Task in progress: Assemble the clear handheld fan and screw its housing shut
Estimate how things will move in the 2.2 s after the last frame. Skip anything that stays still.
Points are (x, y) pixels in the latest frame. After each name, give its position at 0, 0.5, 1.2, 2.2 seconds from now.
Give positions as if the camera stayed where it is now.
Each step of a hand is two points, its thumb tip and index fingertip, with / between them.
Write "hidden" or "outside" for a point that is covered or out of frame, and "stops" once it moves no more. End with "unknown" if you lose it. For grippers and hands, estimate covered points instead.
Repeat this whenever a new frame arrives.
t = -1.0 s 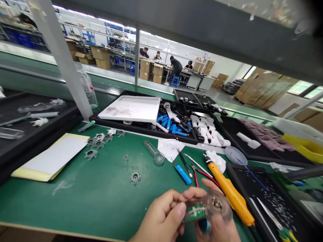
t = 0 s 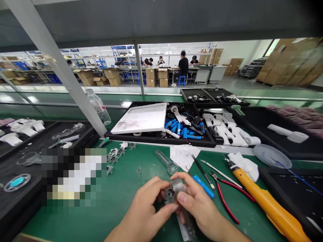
clear handheld fan body: (182, 204) (184, 203) (183, 198) (177, 189)
small clear fan impeller: (168, 195) (170, 192) (167, 193) (172, 182)
left hand: (174, 203)/(172, 194) (188, 206)/(171, 190) (174, 197)/(171, 199) (174, 188)/(173, 172)
right hand: (178, 192)/(170, 182) (184, 188)/(169, 183) (179, 195)/(168, 180) (177, 198)/(174, 171)

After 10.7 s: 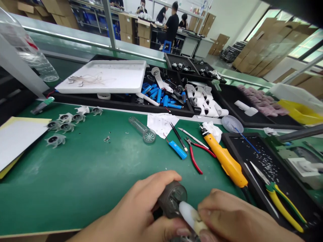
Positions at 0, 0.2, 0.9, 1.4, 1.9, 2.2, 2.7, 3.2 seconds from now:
clear handheld fan body: (173, 204) (176, 197) (154, 158) (157, 147) (151, 121) (160, 134) (156, 140) (153, 144)
white and cream stick tool: hidden hidden (277, 177) (221, 140) stops
light grey cylindrical battery: hidden hidden (169, 185) (172, 189) (147, 166) (159, 161) hidden hidden
round clear fan cover with blue centre: hidden hidden (164, 160) (169, 162) (161, 124) (168, 125) (161, 129) (162, 131)
left hand: (187, 228)/(183, 184) (190, 212)/(185, 179) (164, 147)/(161, 137) (170, 154)/(163, 132) (156, 119)/(148, 109) (163, 132)/(164, 128) (159, 138)/(161, 121) (155, 129)/(165, 127)

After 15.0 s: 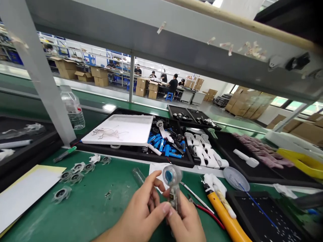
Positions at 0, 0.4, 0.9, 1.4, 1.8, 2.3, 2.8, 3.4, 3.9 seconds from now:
clear handheld fan body: (174, 190) (158, 192) (144, 177) (148, 185) (155, 189) (165, 185) (170, 185) (164, 184) (167, 183)
light grey cylindrical battery: (170, 224) (168, 217) (166, 210) (171, 201) (163, 210) (170, 201) (169, 204) (165, 195) (165, 198)
round clear fan cover with blue centre: (170, 175) (150, 178) hidden hidden hidden hidden hidden hidden hidden
left hand: (164, 201)/(162, 174) (158, 185)/(152, 166) (148, 169)/(141, 155) (152, 180)/(148, 160) (159, 188)/(162, 170) (171, 196)/(173, 199) (176, 201)/(178, 201) (171, 190)/(174, 195) (171, 194)/(175, 196)
right hand: (165, 208)/(160, 199) (155, 220)/(153, 190) (163, 213)/(158, 202) (174, 196)/(166, 197) (164, 202)/(156, 204) (165, 197)/(165, 194) (170, 192)/(169, 197) (165, 207)/(165, 189) (163, 218)/(167, 184)

